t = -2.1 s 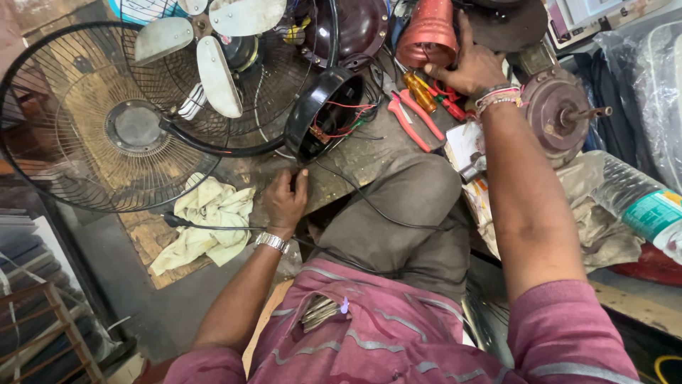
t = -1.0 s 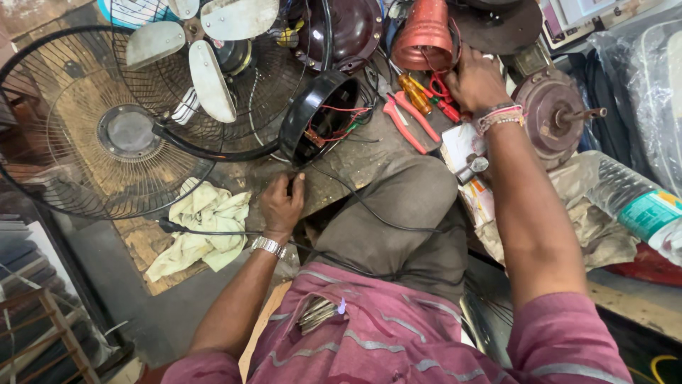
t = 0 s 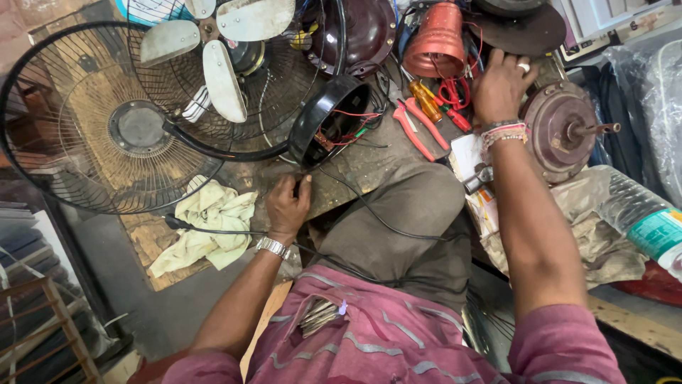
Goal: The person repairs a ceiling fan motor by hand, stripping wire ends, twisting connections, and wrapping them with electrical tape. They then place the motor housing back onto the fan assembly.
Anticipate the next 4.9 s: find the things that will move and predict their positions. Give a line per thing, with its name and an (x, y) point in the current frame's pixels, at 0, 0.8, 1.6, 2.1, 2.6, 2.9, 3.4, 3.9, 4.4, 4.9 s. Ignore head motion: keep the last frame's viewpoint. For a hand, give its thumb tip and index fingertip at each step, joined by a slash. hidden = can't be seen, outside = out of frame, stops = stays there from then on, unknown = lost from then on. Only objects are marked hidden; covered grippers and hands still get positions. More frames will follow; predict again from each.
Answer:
roll of black electrical tape: hidden (346, 147) (356, 150) (354, 151) (351, 142) (344, 149) (361, 152) (366, 155) (365, 153) (349, 162)
left hand: (307, 177)/(297, 187) (314, 177)/(306, 169) (350, 155)/(352, 152) (351, 154)/(352, 154) (349, 155)/(346, 145) (350, 163)/(343, 150) (357, 163)/(358, 161) (345, 145)/(370, 151) (369, 174)/(365, 148) (358, 169)/(353, 161)
right hand: (483, 71)/(498, 49) (361, 152)/(360, 136) (368, 156)/(362, 136) (365, 155)/(362, 140) (363, 155)/(364, 132) (358, 158)/(355, 150) (374, 146)/(376, 145) (393, 134)/(389, 136) (389, 134)/(384, 132) (382, 147)/(380, 144)

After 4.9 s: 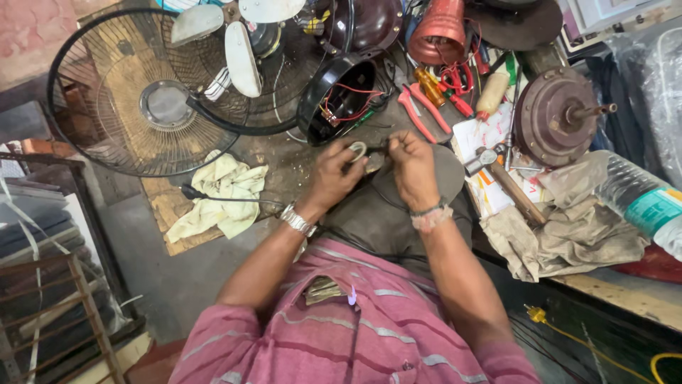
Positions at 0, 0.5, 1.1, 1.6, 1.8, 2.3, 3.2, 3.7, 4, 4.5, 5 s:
roll of black electrical tape: (357, 151) (332, 159) hidden hidden hidden (282, 168) (280, 174) stops
strip of black tape: hidden (368, 153) hidden hidden hidden (386, 145) (388, 94) (389, 71) (403, 78) stops
red fan wire: (358, 90) (358, 90) (358, 90) (358, 90) (358, 90) (358, 90) hidden hidden (376, 97) stops
left hand: (366, 158)/(362, 151) (348, 159)/(335, 150) (339, 156)/(338, 148) (348, 193)/(345, 184) (356, 209)/(356, 208) (290, 160)/(281, 154) (370, 90)/(362, 79) (362, 97)/(353, 89) (358, 93)/(350, 97) (361, 92)/(354, 96) (364, 89)/(359, 94)
right hand: (391, 140)/(389, 138) (399, 142)/(401, 140) (375, 150)/(375, 132) (362, 194)/(364, 183) (369, 215)/(371, 219) (382, 157)/(388, 140) (380, 98)/(390, 58) (373, 102)/(395, 67) (391, 93)/(411, 65) (385, 100)/(415, 69) (382, 101)/(410, 72)

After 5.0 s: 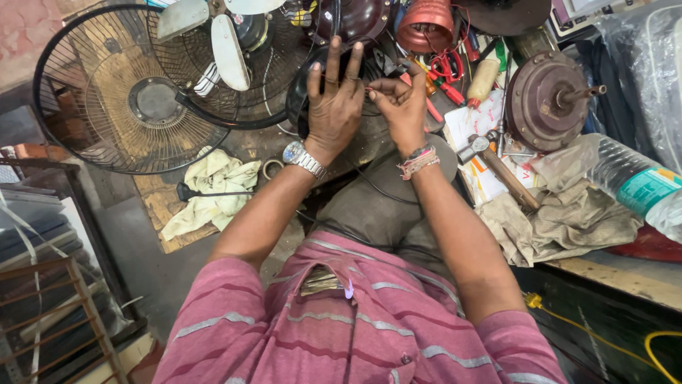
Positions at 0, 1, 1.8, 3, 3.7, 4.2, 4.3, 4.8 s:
strip of black tape: (396, 73) (384, 65) (384, 73) (398, 79) (375, 83) (372, 80) (384, 77) (398, 83)
right hand: (374, 93)/(401, 63) (370, 94)/(390, 58) (378, 85)/(395, 55) (390, 77)/(408, 58) (384, 89)/(384, 75) (377, 95)/(377, 89) (381, 82)/(387, 84) (387, 85)/(400, 79)

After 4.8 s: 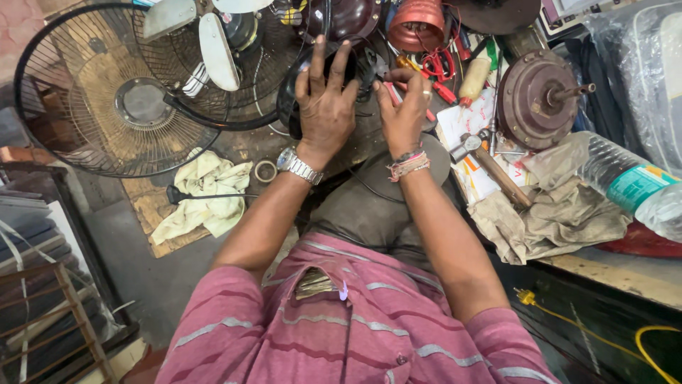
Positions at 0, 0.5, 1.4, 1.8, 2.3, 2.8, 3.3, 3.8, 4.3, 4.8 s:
strip of black tape: (390, 82) (382, 81) (368, 79) (366, 85) hidden hidden hidden hidden hidden hidden
right hand: (379, 84)/(392, 78) (365, 96)/(366, 91) (371, 83)/(375, 77) (372, 95)/(372, 87) (370, 99)/(368, 99) (375, 94)/(377, 88) (370, 95)/(370, 86) (376, 92)/(371, 83) (370, 95)/(371, 87) (367, 92)/(373, 88)

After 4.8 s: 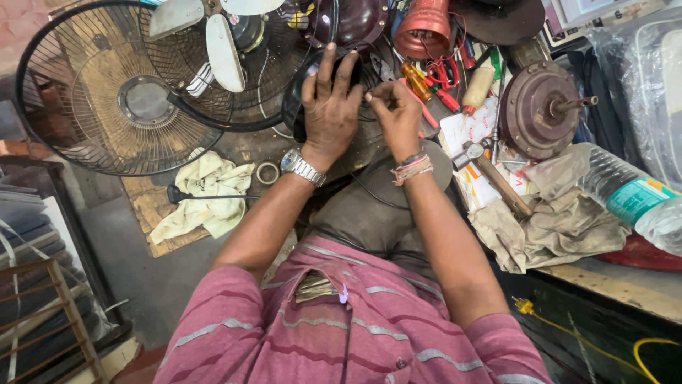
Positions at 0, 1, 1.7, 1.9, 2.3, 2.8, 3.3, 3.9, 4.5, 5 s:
roll of black electrical tape: (267, 173) (267, 173) (267, 173) (267, 173) (268, 175) (332, 160) (338, 147) (293, 148) (313, 182) (330, 210)
strip of black tape: hidden hidden hidden hidden hidden hidden hidden (341, 154) (354, 173) hidden
left hand: (357, 88)/(355, 91) (357, 88)/(357, 87) (266, 149)/(235, 122) (276, 198)/(257, 177) (274, 190)/(269, 176) (333, 181)/(334, 168) (341, 167)/(333, 152) (310, 151)/(298, 128) (339, 184)/(327, 174) (345, 229)/(341, 220)
right hand: (370, 97)/(376, 93) (363, 91)/(360, 98) (407, 82)/(403, 73) (404, 84)/(405, 76) (398, 88)/(398, 79) (347, 175)/(343, 142) (362, 158)/(364, 154) (369, 162)/(370, 162) (342, 183)/(359, 138) (356, 230)/(359, 228)

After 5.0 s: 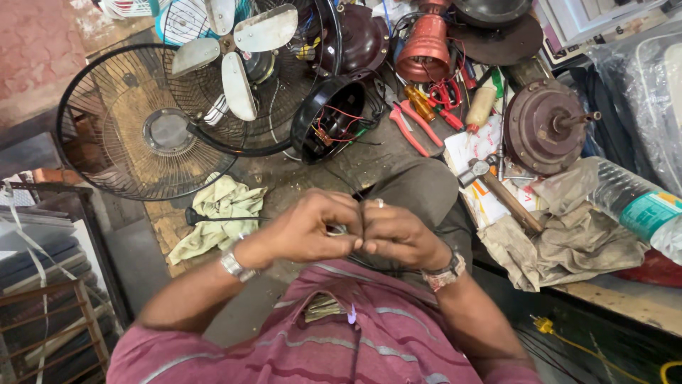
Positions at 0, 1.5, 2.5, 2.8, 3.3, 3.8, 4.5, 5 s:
roll of black electrical tape: (337, 228) (269, 186) stops
strip of black tape: hidden (395, 114) (407, 114) (422, 112) (404, 116) (408, 114) (397, 113) (398, 120)
left hand: (354, 247)/(350, 238) (379, 156)/(380, 132) (375, 147)/(376, 136) (372, 139)/(374, 138) (370, 141)/(373, 141) (370, 140)/(372, 136) (367, 138)/(367, 135) (368, 140)/(365, 137)
right hand: (364, 248)/(368, 246) (385, 142)/(397, 106) (389, 134)/(406, 108) (394, 130)/(415, 108) (389, 137)/(405, 109) (383, 139)/(407, 105) (384, 139)/(398, 110) (390, 137)/(396, 112)

